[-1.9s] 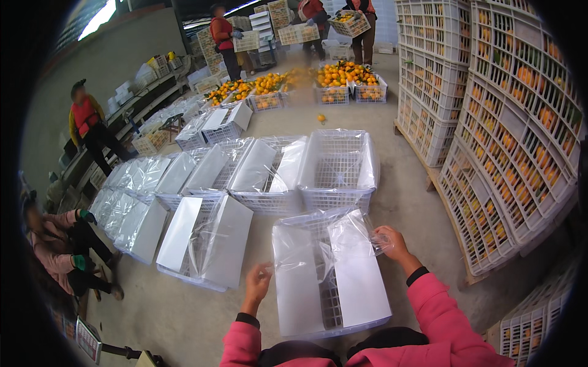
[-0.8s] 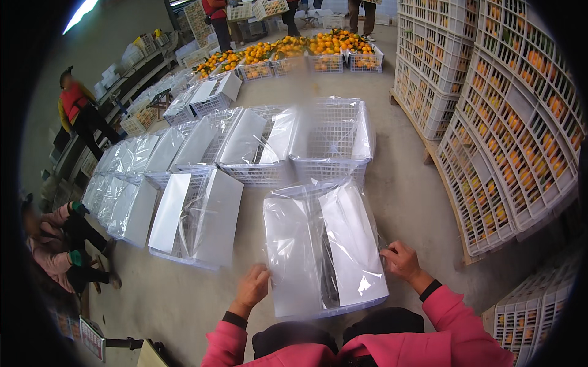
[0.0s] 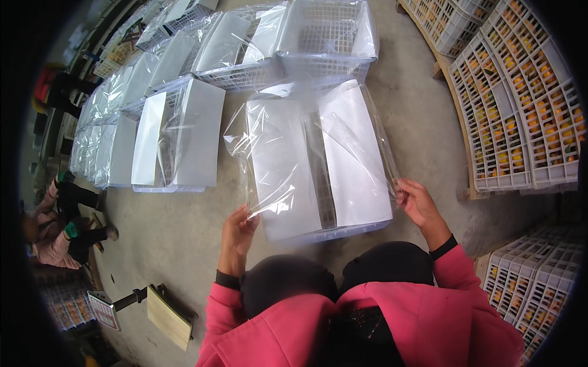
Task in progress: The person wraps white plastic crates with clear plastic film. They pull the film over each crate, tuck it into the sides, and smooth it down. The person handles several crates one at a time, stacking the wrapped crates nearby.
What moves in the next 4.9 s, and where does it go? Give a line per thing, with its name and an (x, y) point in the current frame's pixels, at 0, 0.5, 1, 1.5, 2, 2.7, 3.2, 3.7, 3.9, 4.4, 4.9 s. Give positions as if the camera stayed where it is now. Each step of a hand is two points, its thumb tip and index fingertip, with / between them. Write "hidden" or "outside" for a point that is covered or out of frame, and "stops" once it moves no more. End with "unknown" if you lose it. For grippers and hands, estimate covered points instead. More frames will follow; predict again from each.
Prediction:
clear plastic film: (316, 158) (315, 161) (318, 160) (314, 145) (316, 153) (319, 156) (324, 157) (325, 158) (324, 159) (323, 158) (320, 155)
left hand: (246, 209)/(246, 206) (248, 211)/(252, 212) (262, 233)/(264, 235) (250, 218)/(254, 224) (256, 226)/(258, 230) (280, 236)/(275, 227) (277, 228)/(278, 223) (275, 225)/(279, 223) (273, 223)/(277, 220) (264, 213)/(265, 209) (301, 223)/(302, 223)
right hand: (402, 181)/(399, 182) (404, 192)/(401, 193) (397, 202)/(397, 208) (396, 186)/(394, 191) (396, 195)/(397, 201) (385, 204)/(389, 209) (390, 204)/(385, 203) (394, 198)/(381, 194) (386, 201)/(379, 199) (397, 183)/(402, 176) (358, 211)/(356, 212)

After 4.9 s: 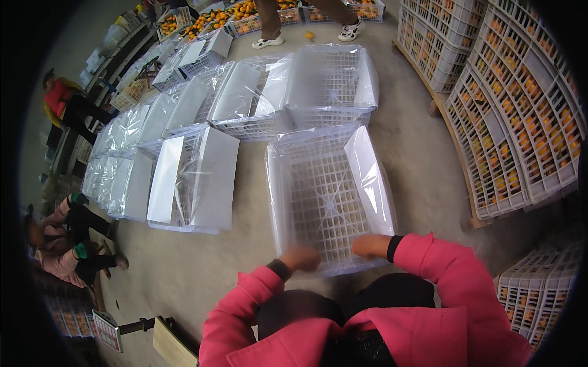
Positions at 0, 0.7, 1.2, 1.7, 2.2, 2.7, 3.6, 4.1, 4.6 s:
white plastic crate with paper lining: (329, 199) (329, 199) (329, 199) (329, 199) (329, 199) (329, 199) (329, 201) (263, 206) (169, 197)
white plastic crate with paper lining: (192, 180) (192, 180) (192, 180) (192, 180) (192, 180) (192, 180) (190, 184) (140, 231) (111, 294)
clear plastic film: (329, 202) (329, 206) (330, 207) (330, 205) (332, 209) (329, 200) (329, 201) (262, 206) (168, 197)
clear plastic film: (188, 183) (188, 183) (188, 183) (188, 183) (188, 183) (188, 183) (195, 192) (145, 238) (106, 300)
left hand: (312, 265)/(313, 266) (312, 177)/(307, 158) (323, 178)/(321, 176) (294, 163)/(292, 159) (303, 172)/(302, 169) (301, 172)/(299, 162) (185, 224)/(188, 222) (148, 286)/(152, 284) (146, 358)/(149, 352)
right hand: (366, 252)/(364, 253) (340, 171)/(333, 152) (336, 173)/(334, 161) (346, 155)/(348, 145) (343, 162)/(344, 154) (391, 197)/(390, 186) (391, 243)/(392, 244) (334, 224)/(340, 224) (194, 225)/(207, 224)

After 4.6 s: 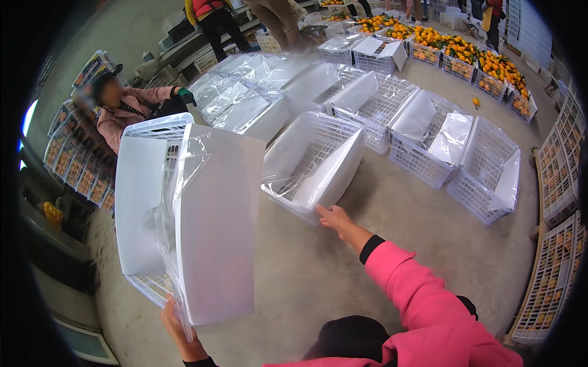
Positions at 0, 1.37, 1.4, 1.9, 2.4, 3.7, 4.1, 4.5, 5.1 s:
white plastic crate with paper lining: (312, 167) (394, 191) stops
white plastic crate with paper lining: (187, 220) (436, 255) stops
clear plastic film: (312, 167) (392, 187) stops
clear plastic film: (173, 220) (424, 298) (424, 298) (440, 295) (481, 267) (474, 272) (475, 269) (478, 268) (474, 272)
left hand: (171, 299)/(178, 294) (411, 329)/(411, 333) (411, 324)/(412, 327) (420, 301)/(423, 284) (473, 275)/(468, 264) (474, 269)/(472, 264) (474, 269)/(471, 269) (473, 261)/(469, 263) (475, 270)/(472, 270)
right hand: (321, 209)/(327, 213) (489, 245)/(491, 241) (490, 249)/(492, 245) (449, 287)/(451, 278) (487, 252)/(483, 255) (477, 259)/(477, 262) (478, 261)/(475, 263) stops

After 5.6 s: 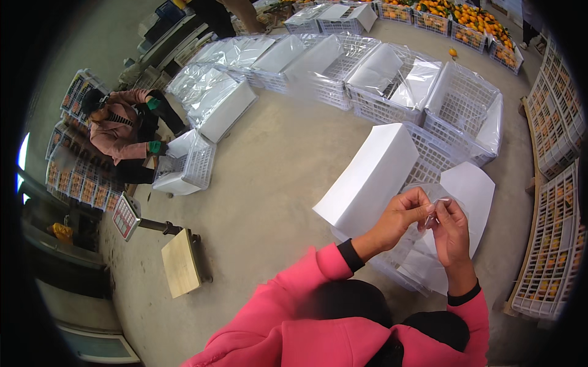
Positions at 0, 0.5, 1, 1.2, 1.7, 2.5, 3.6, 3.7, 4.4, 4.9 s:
clear plastic film: (426, 218) (396, 202) (416, 209) (430, 207) (432, 213) (422, 211) (423, 215) (414, 209) (421, 206) (425, 203)
left hand: (427, 200)/(421, 206) (388, 167)/(387, 169) (426, 202)/(416, 205) (426, 207)/(416, 207) (430, 222)/(423, 220) (414, 210)/(408, 205) (400, 197)/(395, 204) (373, 183)/(368, 190) (410, 168)/(408, 158) (413, 163)/(411, 161)
right hand: (440, 208)/(436, 207) (429, 218)/(428, 221) (432, 214)/(429, 212) (437, 209)/(437, 217) (429, 212)/(429, 218) (431, 331)/(428, 321) (442, 200)/(441, 214) (461, 197)/(460, 208) (449, 226)/(447, 223) (452, 209)/(458, 202)

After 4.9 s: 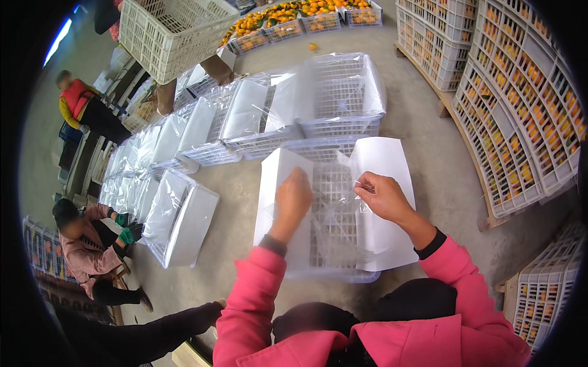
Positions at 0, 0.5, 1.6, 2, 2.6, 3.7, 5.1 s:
clear plastic film: (333, 204) (335, 194) (333, 193) (332, 191) (327, 196) (324, 200) (327, 215)
left hand: (303, 177)/(300, 177) (281, 158)/(283, 160) (270, 176)/(272, 179) (264, 195)/(268, 196) (258, 221)/(259, 218) (259, 258)/(261, 254) (283, 283)/(285, 278)
right hand: (360, 193)/(363, 182) (382, 146)/(384, 155) (390, 171)/(389, 173) (393, 170)/(393, 175) (400, 176)/(398, 181) (397, 204)/(395, 207) (396, 248)/(393, 250)

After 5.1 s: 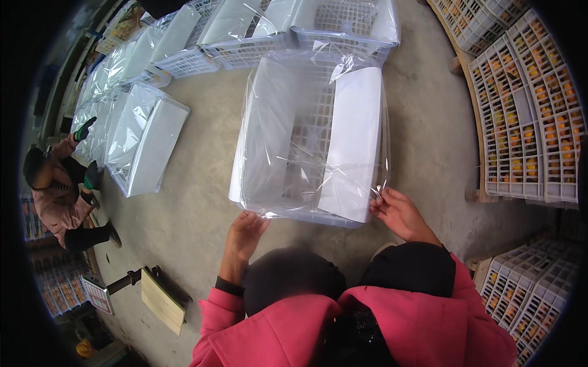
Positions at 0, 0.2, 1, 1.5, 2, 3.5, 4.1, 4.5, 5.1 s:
clear plastic film: (312, 138) (311, 140) (314, 141) (339, 132) (343, 136) (337, 152) (347, 146) (340, 134) (343, 134)
left hand: (252, 214)/(255, 207) (245, 212)/(247, 208) (245, 210)/(246, 197) (281, 211)/(284, 200) (308, 225)/(310, 225) (321, 218)/(323, 220) (309, 221)/(316, 204) (324, 209)/(311, 206) (343, 218)/(334, 200)
right hand: (386, 192)/(382, 194) (384, 194)/(381, 196) (385, 203)/(382, 202) (418, 180)/(414, 184) (420, 186)/(414, 190) (391, 188)/(390, 181) (394, 212)/(389, 193) (384, 200)/(383, 199) (376, 196)/(373, 196)

